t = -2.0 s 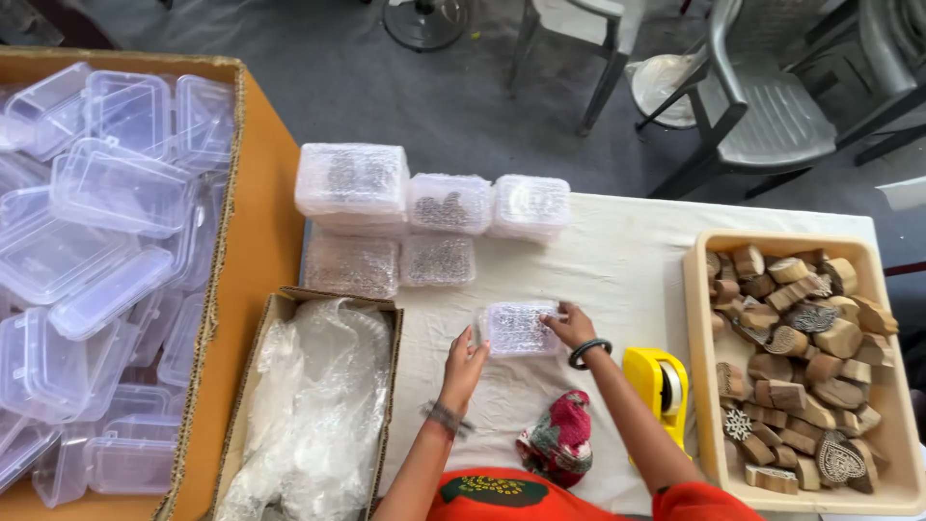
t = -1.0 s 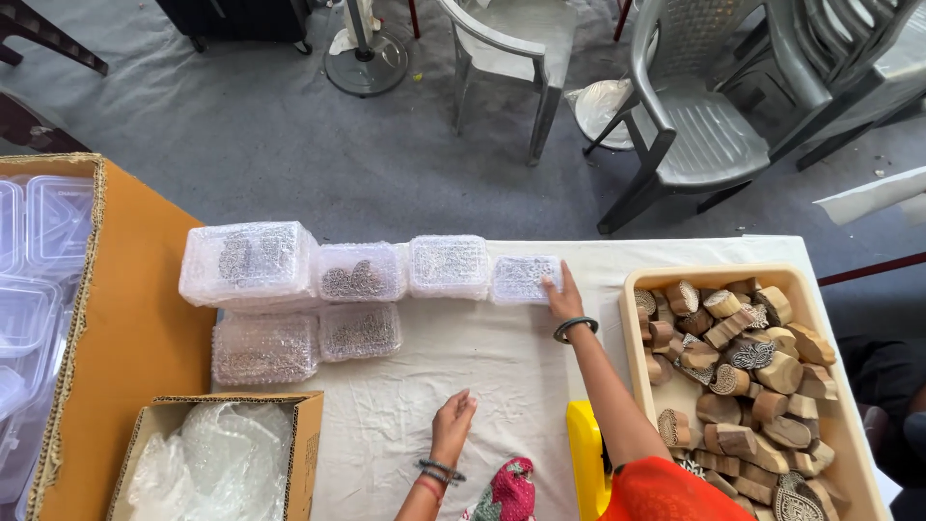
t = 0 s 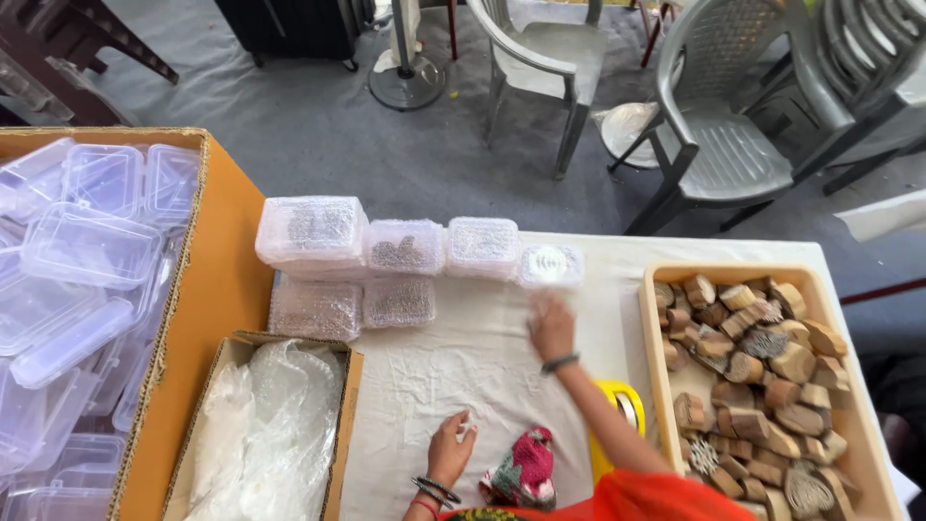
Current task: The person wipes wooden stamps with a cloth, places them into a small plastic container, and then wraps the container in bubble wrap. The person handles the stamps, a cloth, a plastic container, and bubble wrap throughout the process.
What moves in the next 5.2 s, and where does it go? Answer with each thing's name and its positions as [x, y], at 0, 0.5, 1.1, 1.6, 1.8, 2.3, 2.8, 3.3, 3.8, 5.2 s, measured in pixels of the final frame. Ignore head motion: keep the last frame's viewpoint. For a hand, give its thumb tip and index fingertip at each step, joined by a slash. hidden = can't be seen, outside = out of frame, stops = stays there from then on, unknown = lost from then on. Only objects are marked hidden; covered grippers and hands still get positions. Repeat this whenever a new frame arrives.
red and green cloth: [524, 467] [524, 484] [531, 446] [531, 446] [531, 446] [531, 446] [531, 446] [531, 446] [533, 439] [500, 456]
bird-shaped wooden stamp: hidden hidden hidden hidden hidden hidden [694, 439] [541, 438] [490, 433] [484, 422]
left hand: [476, 426]/[468, 410] [472, 443]/[469, 426] [461, 429]/[450, 394] [458, 441]/[450, 399] [458, 441]/[450, 400] [459, 437]/[450, 397] [460, 436]/[454, 394] [529, 402]/[560, 413] [482, 405]/[492, 399] [480, 390]/[503, 390]
right hand: [527, 320]/[534, 295] [530, 471]/[524, 450] [630, 425]/[633, 413] [726, 445]/[744, 405] [755, 417]/[773, 401] [680, 424]/[681, 400] [715, 447]/[696, 441] [561, 436]/[540, 433] [530, 454]/[533, 419] [481, 443]/[502, 435]

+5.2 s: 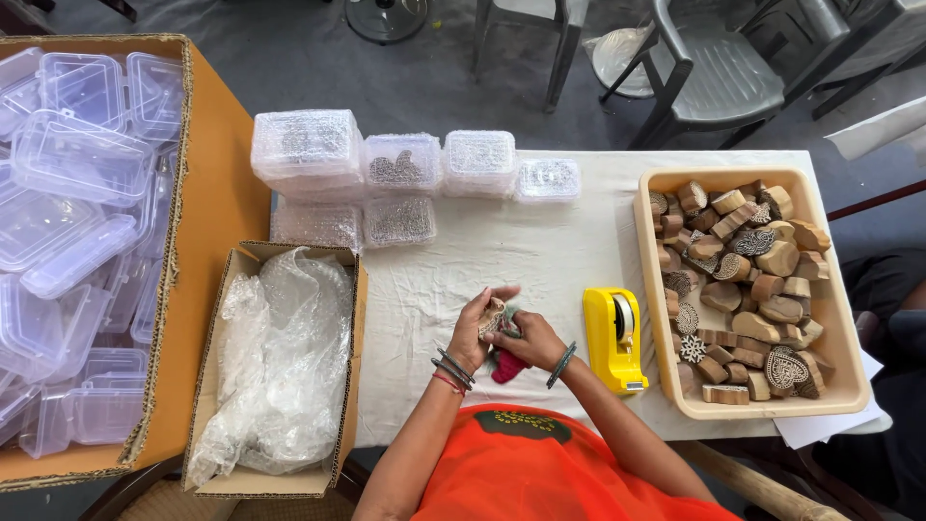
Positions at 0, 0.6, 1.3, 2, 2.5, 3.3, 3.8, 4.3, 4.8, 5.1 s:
red and green cloth: [506, 347] [496, 293] [504, 280] [532, 289] [515, 333] [522, 319] [510, 320] [508, 324] [508, 304] [530, 290]
bird-shaped wooden stamp: [491, 318] [490, 284] [490, 247] [485, 281] [471, 285] [506, 298] [493, 288] [494, 287] [489, 294] [500, 294]
left hand: [485, 289]/[507, 290] [457, 248]/[492, 246] [482, 242]/[493, 228] [479, 284]/[484, 265] [479, 294]/[466, 273] [494, 301]/[472, 270] [496, 301]/[485, 271] [499, 303]/[493, 280] [496, 308]/[480, 273] [502, 308]/[479, 279]
right hand: [488, 336]/[507, 330] [499, 309]/[488, 284] [504, 277]/[509, 255] [538, 271]/[536, 270] [521, 317]/[513, 306] [534, 294]/[514, 272] [523, 302]/[511, 288] [533, 307]/[525, 279] [509, 291]/[502, 273] [546, 262]/[537, 255]

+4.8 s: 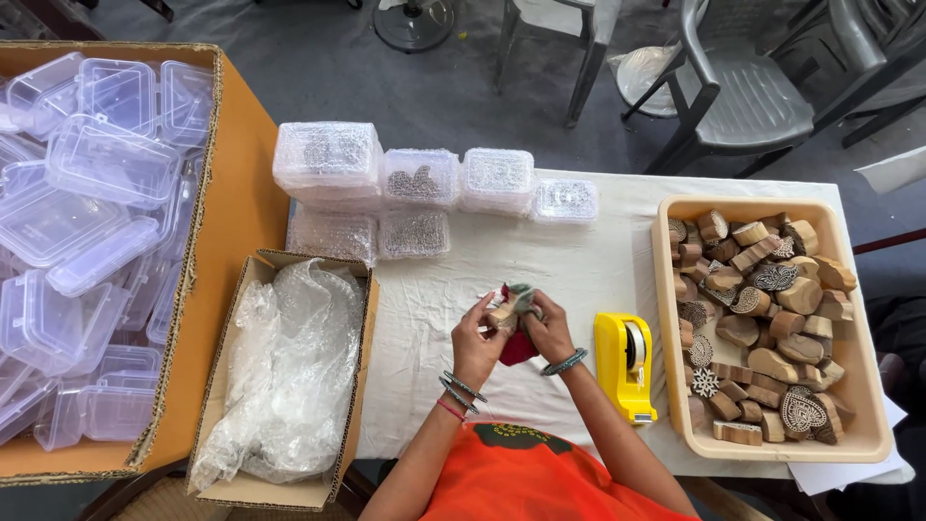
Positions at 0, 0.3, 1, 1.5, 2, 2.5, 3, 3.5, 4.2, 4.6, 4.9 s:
red and green cloth: [519, 324] [542, 312] [541, 330] [521, 344] [543, 336] [528, 331] [518, 317] [518, 332] [513, 354] [521, 359] [529, 367]
bird-shaped wooden stamp: [501, 313] [512, 314] [506, 312] [513, 315] [529, 323] [509, 312] [495, 306] [511, 316] [510, 314] [494, 308] [478, 306]
left hand: [506, 328]/[492, 291] [512, 327]/[491, 296] [506, 322]/[495, 298] [500, 314]/[510, 308] [512, 320]/[518, 310] [505, 316]/[506, 303] [498, 308]/[492, 304] [501, 315]/[501, 305] [506, 322]/[507, 308] [489, 311]/[488, 297] [471, 308]/[468, 300]
right hand: [521, 311]/[515, 292] [560, 283]/[552, 275] [559, 317]/[546, 287] [524, 322]/[520, 313] [549, 311]/[546, 303] [519, 332]/[530, 323] [516, 338]/[504, 311] [539, 317]/[528, 307] [513, 331]/[521, 319] [531, 330]/[535, 330] [546, 341]/[550, 341]

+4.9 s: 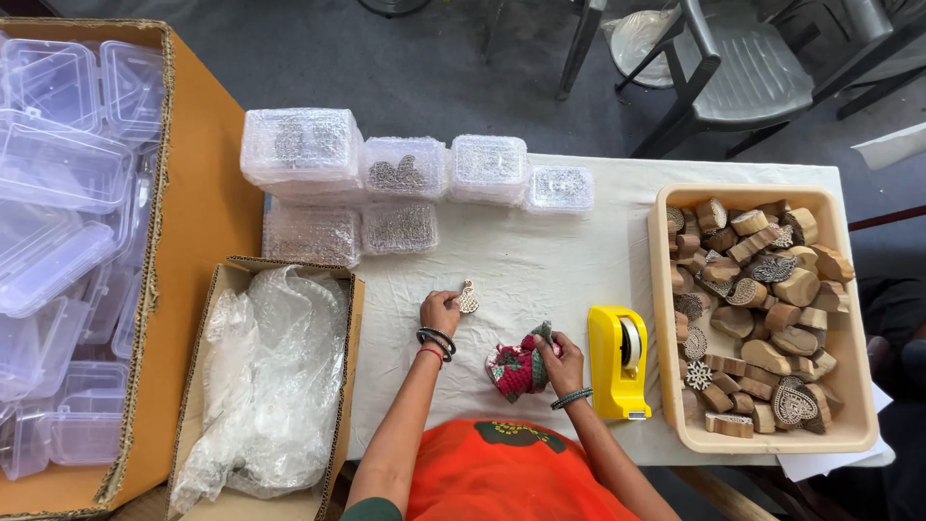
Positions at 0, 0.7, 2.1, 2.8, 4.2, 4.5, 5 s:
red and green cloth: [519, 363] [497, 347] [518, 346] [492, 335] [503, 385] [521, 355] [522, 357]
oval carved wooden stamp: [694, 343] [694, 343] [477, 352] [485, 342] [488, 331] [479, 326] [481, 324]
left hand: [459, 300]/[456, 293] [456, 312]/[446, 296] [465, 329]/[495, 336] [473, 326]/[495, 316] [477, 327]/[481, 323] [464, 318]/[484, 331] [465, 319]/[486, 325]
right hand: [537, 337]/[541, 336] [506, 345]/[512, 322] [503, 360]/[507, 316] [502, 348]/[503, 331] [511, 364]/[502, 344] [540, 347]/[537, 326] [533, 354]/[538, 334]

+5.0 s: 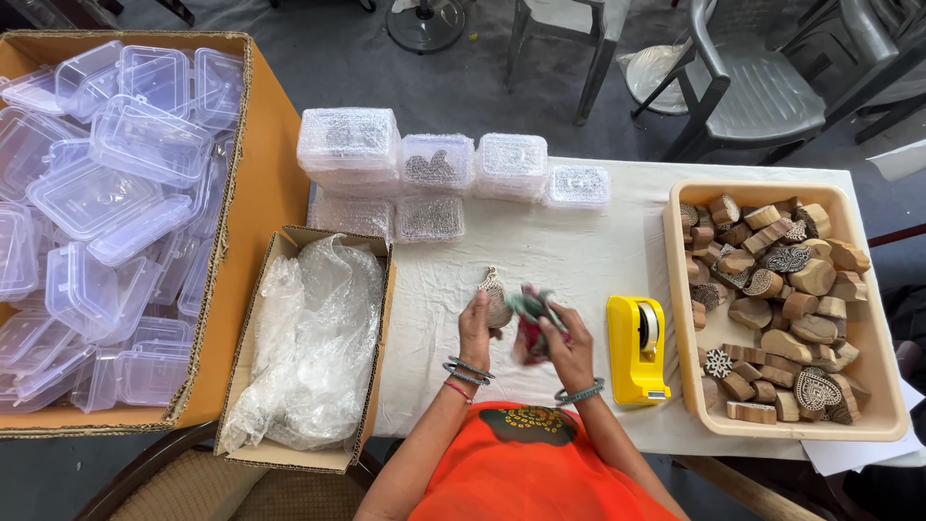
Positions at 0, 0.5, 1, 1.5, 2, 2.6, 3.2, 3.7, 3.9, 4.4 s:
red and green cloth: [532, 324] [530, 319] [544, 327] [516, 296] [536, 315] [541, 311] [508, 340] [530, 327] stops
oval carved wooden stamp: [496, 308] [509, 307] [504, 301] [511, 301] [519, 300] [512, 305] [503, 292] [521, 303] [521, 310] [511, 304]
left hand: [480, 292]/[500, 301] [499, 299]/[512, 292] [512, 313]/[508, 297] [519, 318]/[511, 314] [520, 316]/[509, 306] [508, 307]/[511, 298] [505, 302]/[495, 292] [502, 300]/[518, 302] [513, 308]/[515, 296] [511, 312]/[499, 293]
right hand: [543, 320]/[547, 304] [532, 310]/[529, 306] [558, 328]/[543, 314] [519, 331]/[502, 318] [548, 309]/[539, 298] [543, 305]/[543, 300] [513, 343]/[512, 334] [535, 309]/[531, 301] [540, 310]/[536, 310] [528, 322]/[527, 325]

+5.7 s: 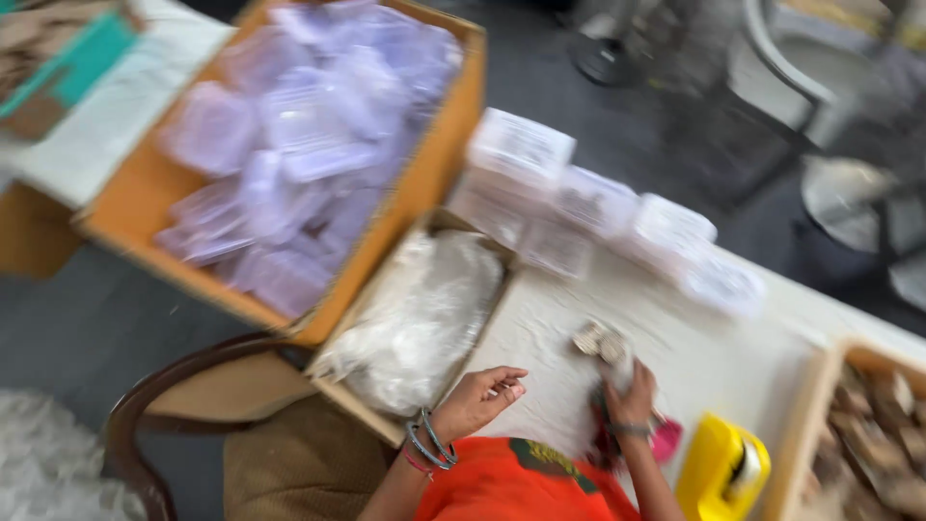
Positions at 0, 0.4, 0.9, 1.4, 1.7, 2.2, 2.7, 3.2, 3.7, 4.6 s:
red and green cloth: [625, 431] [630, 441] [630, 441] [630, 441] [630, 441] [630, 441] [630, 441] [630, 441] [630, 441] [665, 384]
clear plastic hinged container: [266, 197] [266, 190] [250, 182] [555, 340] [604, 363] [605, 393] [597, 380] [590, 372] [576, 355] [582, 359]
left hand: [519, 392]/[525, 375] [295, 201]/[273, 181] [224, 182]/[207, 175] [516, 315]/[529, 310] [592, 375]/[590, 343] [604, 385]/[610, 356] [614, 403]/[568, 324] [604, 382]/[562, 321] [589, 356]/[545, 321] [569, 344]/[584, 335]
right hand: [607, 378]/[636, 357] [590, 407]/[619, 388] [599, 411]/[624, 392] [574, 387]/[619, 315] [608, 383]/[657, 355] [599, 405]/[632, 355] [612, 388]/[620, 371] [645, 359]/[636, 359] [610, 378]/[613, 374] [650, 393]/[658, 373]

